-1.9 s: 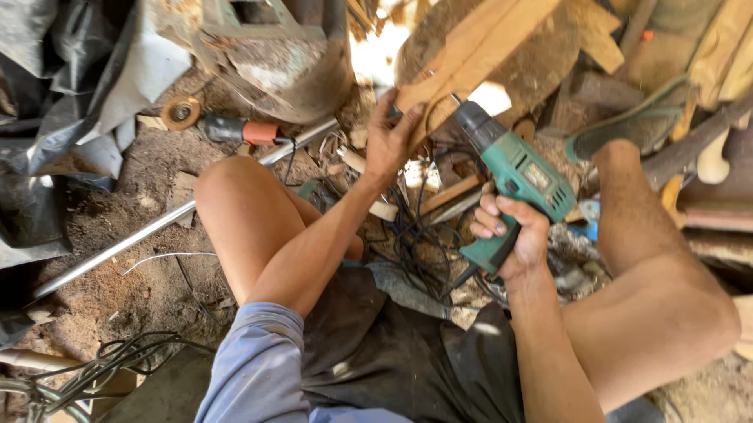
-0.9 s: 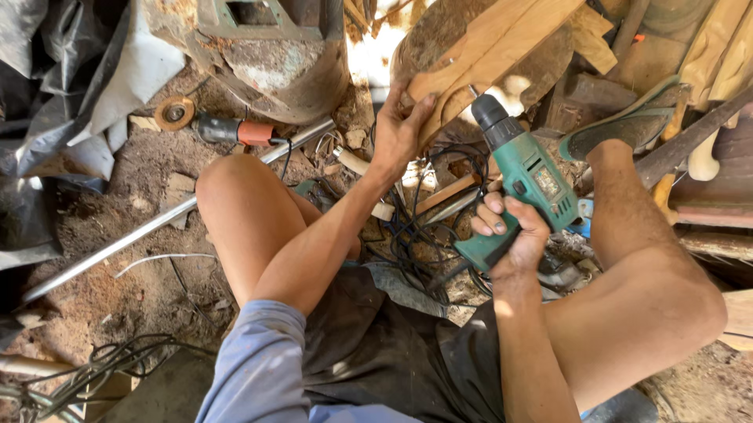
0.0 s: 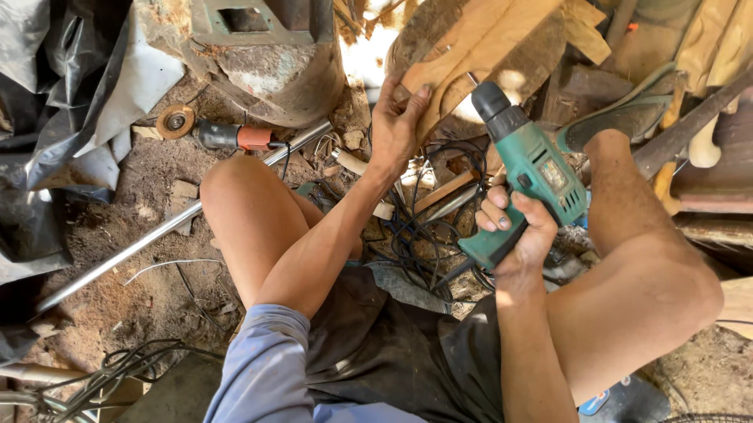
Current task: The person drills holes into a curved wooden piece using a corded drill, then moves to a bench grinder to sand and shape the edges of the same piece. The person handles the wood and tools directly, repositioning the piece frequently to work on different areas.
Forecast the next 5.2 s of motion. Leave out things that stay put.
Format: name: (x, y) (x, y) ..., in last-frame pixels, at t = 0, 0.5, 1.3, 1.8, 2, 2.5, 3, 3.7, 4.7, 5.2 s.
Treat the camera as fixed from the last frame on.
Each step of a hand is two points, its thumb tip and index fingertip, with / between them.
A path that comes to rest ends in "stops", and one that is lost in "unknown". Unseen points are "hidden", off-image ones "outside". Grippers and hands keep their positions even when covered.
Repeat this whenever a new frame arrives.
green corded drill: (532, 170) (540, 190) (553, 192) (532, 203) (529, 202) (532, 206) (541, 201) (546, 200) (544, 203) (554, 217)
curved wooden piece: (500, 26) (536, 12) outside outside outside outside outside outside outside (570, 1)
left hand: (429, 93)/(408, 70) (443, 91)/(426, 60) (451, 89)/(433, 52) (436, 83)/(412, 45) (443, 85)/(418, 50) (458, 90)/(437, 46) (446, 84)/(430, 62) (446, 95)/(429, 66) (448, 96)/(427, 71) (470, 83)/(455, 66)
right hand: (519, 201)/(502, 184) (531, 219)/(512, 215) (539, 231)/(518, 205) (510, 242)/(491, 223) (508, 241)/(488, 220) (516, 245)/(496, 228) (529, 235)/(507, 210) (534, 234)/(511, 213) (522, 239)/(504, 215) (513, 249)/(514, 215)

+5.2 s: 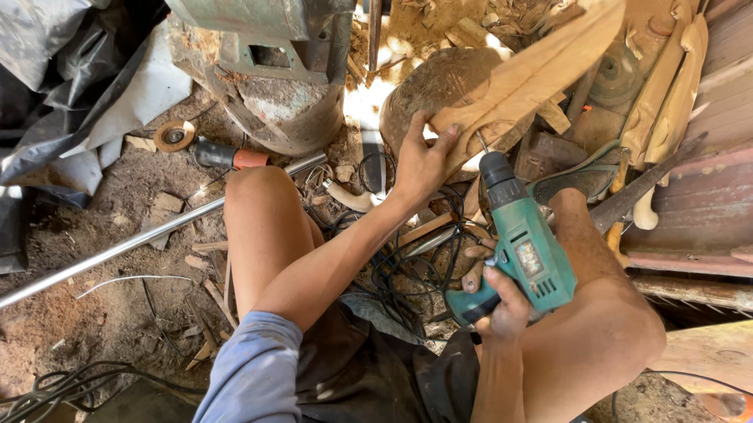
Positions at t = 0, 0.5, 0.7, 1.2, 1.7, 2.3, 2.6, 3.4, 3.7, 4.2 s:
green corded drill: (522, 244) (565, 277) (557, 268) (544, 260) (520, 250) (503, 251) (513, 259) (512, 220) (561, 144) (607, 118)
curved wooden piece: (535, 76) (478, 129) (480, 136) (468, 128) (448, 146) (451, 145) (452, 118) (476, 110) (461, 119) (448, 126)
left hand: (457, 128)/(443, 114) (417, 123)/(427, 131) (415, 129)/(419, 132) (413, 146)/(408, 131) (415, 198)/(410, 193) (428, 196)/(425, 188) (439, 182)/(423, 177) (448, 167)/(442, 158) (423, 178)/(422, 168) (405, 171)/(395, 171)
right hand: (488, 271)/(489, 242) (519, 292)/(541, 264) (516, 282)/(526, 254) (503, 275)/(516, 251) (486, 265)/(495, 246) (470, 263)/(486, 248) (481, 263)/(498, 253) (472, 243)/(487, 232) (520, 188)/(546, 163) (581, 156)/(608, 143)

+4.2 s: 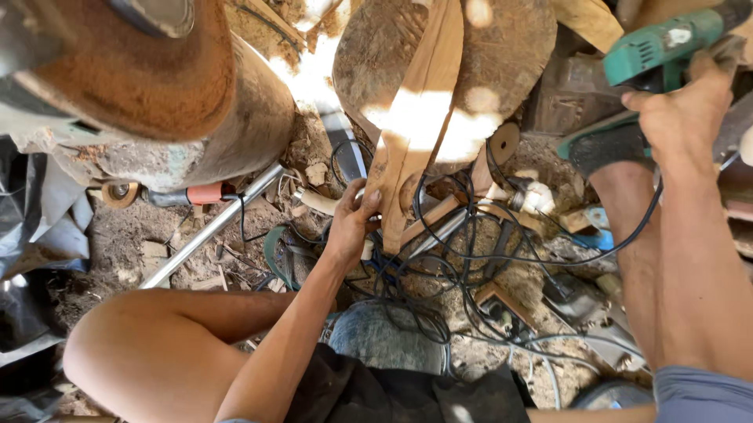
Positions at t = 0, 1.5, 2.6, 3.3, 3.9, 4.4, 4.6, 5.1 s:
green corded drill: (668, 49) hidden hidden (577, 137) stops
curved wooden piece: (421, 106) (408, 354) (343, 185) (184, 288) (355, 134) (371, 163) (368, 171) (344, 151)
left hand: (377, 193)/(371, 180) outside/(181, 376) (178, 196)/(174, 183) (432, 349)/(431, 346) (315, 319)/(322, 298) (320, 336)/(359, 242) (350, 331)/(394, 280) (357, 303)/(384, 283)
right hand: (629, 98)/(675, 69) (426, 392)/(454, 309) (336, 149)/(342, 102) (117, 327)/(185, 158) (331, 104)/(357, 62) (402, 59)/(429, 10) (371, 79)/outside (318, 111)/(325, 18)

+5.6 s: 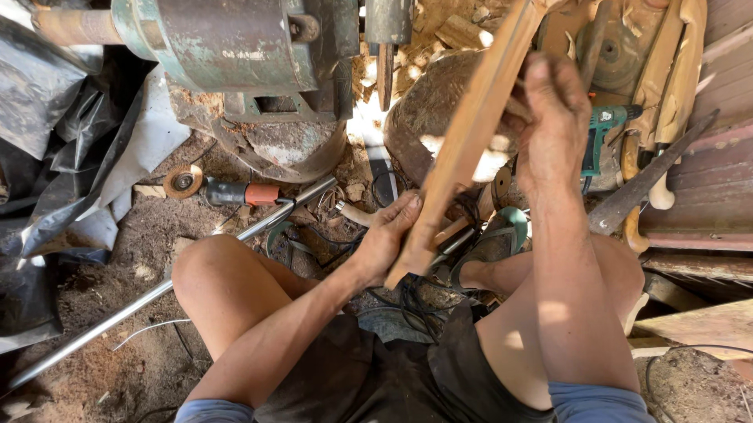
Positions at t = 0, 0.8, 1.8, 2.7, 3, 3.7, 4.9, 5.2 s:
curved wooden piece: (476, 118) (468, 149) (426, 178) (402, 167) (375, 175) (348, 182) (338, 182) (337, 181)
left hand: (415, 209)/(432, 212) (353, 181)/(362, 178) (267, 96)/(266, 123) (360, 189)/(345, 168) (343, 186)/(327, 178) (323, 170)/(307, 176) (318, 165)/(300, 177) (317, 164)/(304, 176)
right hand: (533, 71)/(526, 73) (579, 88)/(559, 83) (507, 101)/(503, 116) (467, 118)/(475, 115) (449, 115)/(440, 114) (419, 130)/(415, 118) (414, 129)/(409, 120) (411, 126)/(406, 120)

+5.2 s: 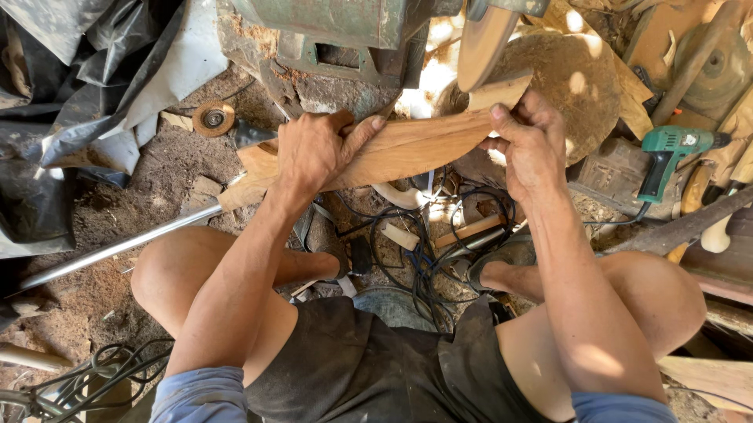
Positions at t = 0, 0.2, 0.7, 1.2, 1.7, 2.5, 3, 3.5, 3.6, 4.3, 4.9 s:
curved wooden piece: (394, 148) (393, 149) (390, 145) (384, 144) (381, 145) (379, 144) (374, 139) (368, 144) (375, 154) (439, 174) (494, 182)
left hand: (379, 124)/(355, 133) (378, 125)/(353, 134) (377, 121)/(350, 132) (375, 120)/(347, 128) (376, 118)/(348, 132) (375, 116)/(348, 129) (376, 106)/(346, 112) (373, 115)/(343, 120) (380, 138)/(344, 132) (420, 175)/(385, 158) (459, 175)/(468, 188)
right hand: (496, 107)/(493, 98) (497, 109)/(494, 104) (493, 108)/(492, 101) (493, 107)/(491, 102) (492, 104)/(492, 102) (491, 103)/(492, 103) (495, 101)/(494, 98) (487, 121)/(486, 119) (496, 132)/(494, 119) (556, 143)/(569, 105) (573, 150)/(579, 94)

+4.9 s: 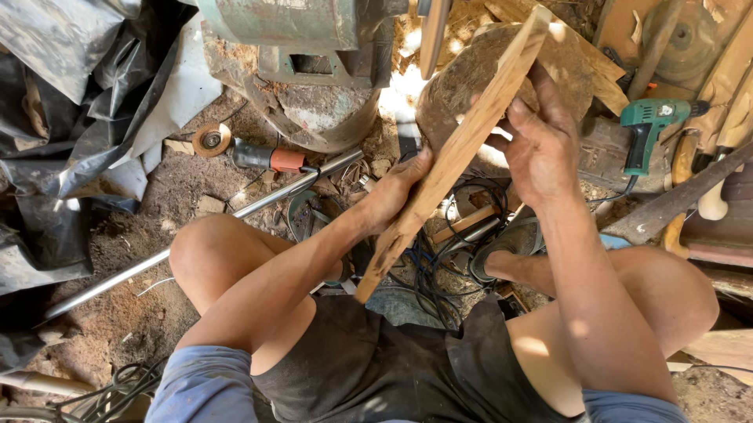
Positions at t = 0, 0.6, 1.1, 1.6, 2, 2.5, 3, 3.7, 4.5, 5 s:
curved wooden piece: (459, 153) (474, 149) (483, 117) (474, 94) (490, 108) (495, 91) (482, 139) (473, 127) (441, 66) (451, 65)
left hand: (426, 151)/(443, 166) (451, 169)/(454, 152) (458, 149)/(443, 134) (433, 131)/(459, 153) (446, 137)/(471, 179) (461, 182)/(439, 139) (469, 151)/(489, 168) (458, 130)/(490, 144) (419, 94)/(438, 87) (426, 95)/(442, 85)
right hand: (516, 106)/(524, 56) (529, 53)/(510, 41) (527, 71)/(507, 63) (488, 98)/(533, 35) (461, 133)/(506, 65) (468, 132)/(548, 75) (542, 56)/(507, 56) (497, 55)/(465, 62) outside/(441, 3) outside/(437, 9)

